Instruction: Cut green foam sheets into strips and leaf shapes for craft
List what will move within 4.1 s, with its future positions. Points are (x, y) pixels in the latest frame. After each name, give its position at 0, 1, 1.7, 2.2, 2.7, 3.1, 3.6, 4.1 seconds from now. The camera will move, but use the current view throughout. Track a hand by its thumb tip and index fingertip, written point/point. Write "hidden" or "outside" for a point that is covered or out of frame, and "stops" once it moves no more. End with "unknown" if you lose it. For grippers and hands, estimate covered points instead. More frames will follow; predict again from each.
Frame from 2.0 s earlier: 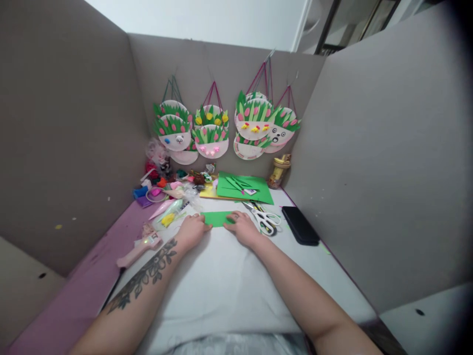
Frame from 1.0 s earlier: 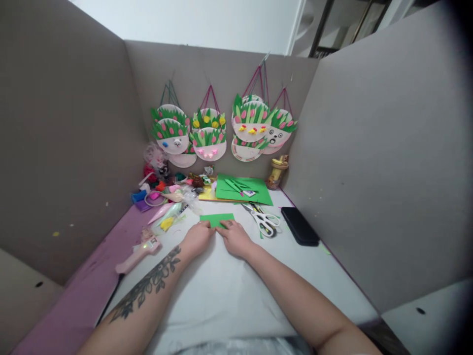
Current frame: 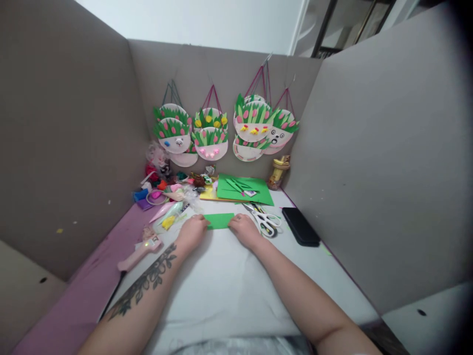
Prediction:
left hand: (204, 226)/(209, 226) (210, 227)/(211, 230) (201, 226)/(199, 230) (203, 225)/(205, 224) (214, 231)/(217, 230) (200, 231)/(200, 235) (195, 224)/(199, 223) (202, 229)/(204, 231)
right hand: (232, 227)/(228, 227) (227, 225)/(225, 227) (235, 222)/(235, 224) (235, 223)/(235, 222) (229, 228)/(220, 224) (238, 231)/(233, 226) (246, 221)/(239, 215) (233, 225)/(230, 227)

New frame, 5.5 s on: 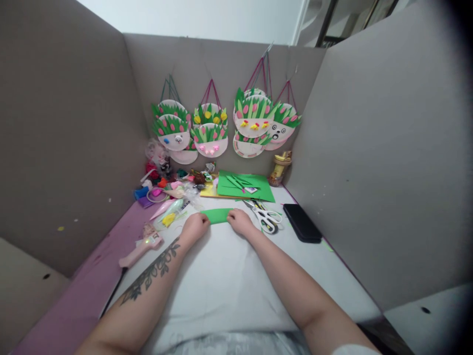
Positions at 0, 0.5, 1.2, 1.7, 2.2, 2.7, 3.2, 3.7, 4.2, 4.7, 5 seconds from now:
white-handled scissors: (265, 217) (265, 217) (265, 217) (265, 217) (265, 217) (266, 210) (279, 211) (282, 218) stops
black and yellow utility knife: hidden hidden hidden hidden hidden (265, 217) (265, 217) (260, 210) (251, 213) (250, 221) (248, 222)
left hand: (207, 222)/(208, 226) (202, 222)/(202, 225) (212, 224)/(215, 223) (201, 227)/(201, 230) (196, 226)/(201, 227) (207, 221)/(210, 223) (206, 221)/(209, 223) (204, 220)/(207, 223) (207, 221)/(215, 221) (219, 224)/(224, 222) (219, 222)/(225, 220)
right hand: (229, 218)/(228, 220) (232, 217)/(233, 216) (237, 217)/(234, 214) (227, 224)/(220, 222) (254, 214)/(250, 212) (268, 217)/(267, 210) (278, 216)/(278, 213) (263, 217)/(265, 211) (260, 221)/(254, 213) (263, 225)/(250, 219) (263, 224)/(248, 219)

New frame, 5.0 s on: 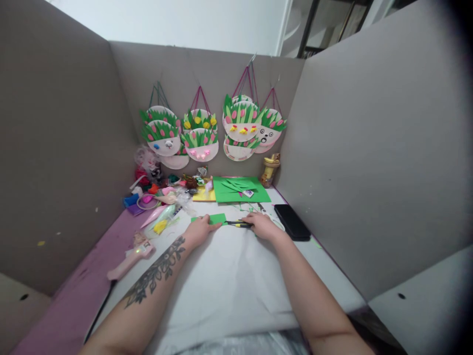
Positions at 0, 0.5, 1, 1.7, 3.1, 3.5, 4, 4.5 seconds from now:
left hand: (212, 227)/(218, 225) (212, 227)/(218, 225) (202, 227)/(206, 225) (208, 228)/(213, 225) (205, 229)/(211, 226) (199, 230)/(199, 229) (206, 228)/(211, 225) (207, 231)/(210, 230)
right hand: (255, 226)/(240, 222) (253, 229)/(241, 225) (249, 226)/(237, 220) (236, 224)/(231, 218) (233, 227)/(229, 225) (229, 228)/(226, 226) (235, 220)/(229, 217) (233, 223)/(227, 220)

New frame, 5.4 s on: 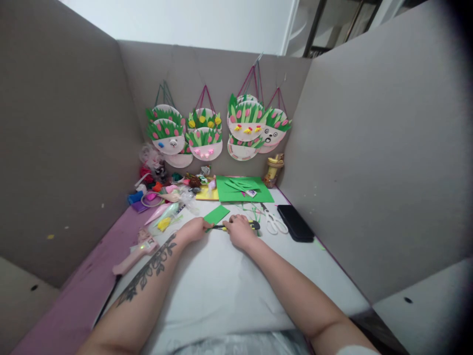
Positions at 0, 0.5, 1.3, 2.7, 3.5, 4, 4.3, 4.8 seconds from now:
narrow green strip: hidden hidden hidden (207, 209) (196, 209) (193, 208) (185, 205) (178, 202)
white-handled scissors: (273, 221) (273, 221) (273, 221) (273, 221) (268, 216) (266, 204) (224, 224) (219, 229)
black and yellow utility knife: (235, 227) (234, 228) (245, 216) (255, 225) stops
right hand: (229, 229)/(225, 227) (229, 231)/(224, 229) (243, 219)/(240, 212) (221, 220)/(225, 223) (270, 222)/(274, 213) (259, 211)/(262, 210) (222, 242)/(225, 239) (225, 251)/(224, 242)

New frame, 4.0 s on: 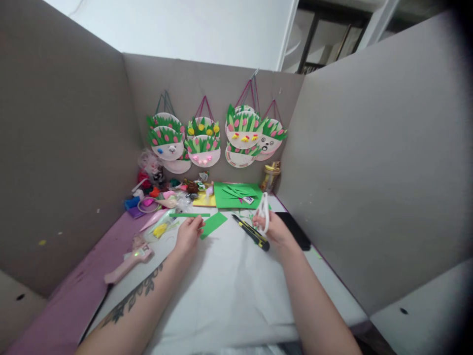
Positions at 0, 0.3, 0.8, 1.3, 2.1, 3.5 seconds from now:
narrow green strip: (190, 215) (182, 211) (175, 208) (177, 210) (178, 210) (182, 206)
white-handled scissors: (262, 212) (221, 231) (216, 236) stops
left hand: (202, 216)/(200, 222) (196, 211)/(193, 217) (191, 210)/(189, 215) (193, 212)/(191, 217) stops
right hand: (256, 219)/(259, 217) (219, 250)/(221, 247) (222, 260)/(221, 250) (222, 259)/(220, 251) (220, 259)/(219, 251) (227, 255)/(225, 251)

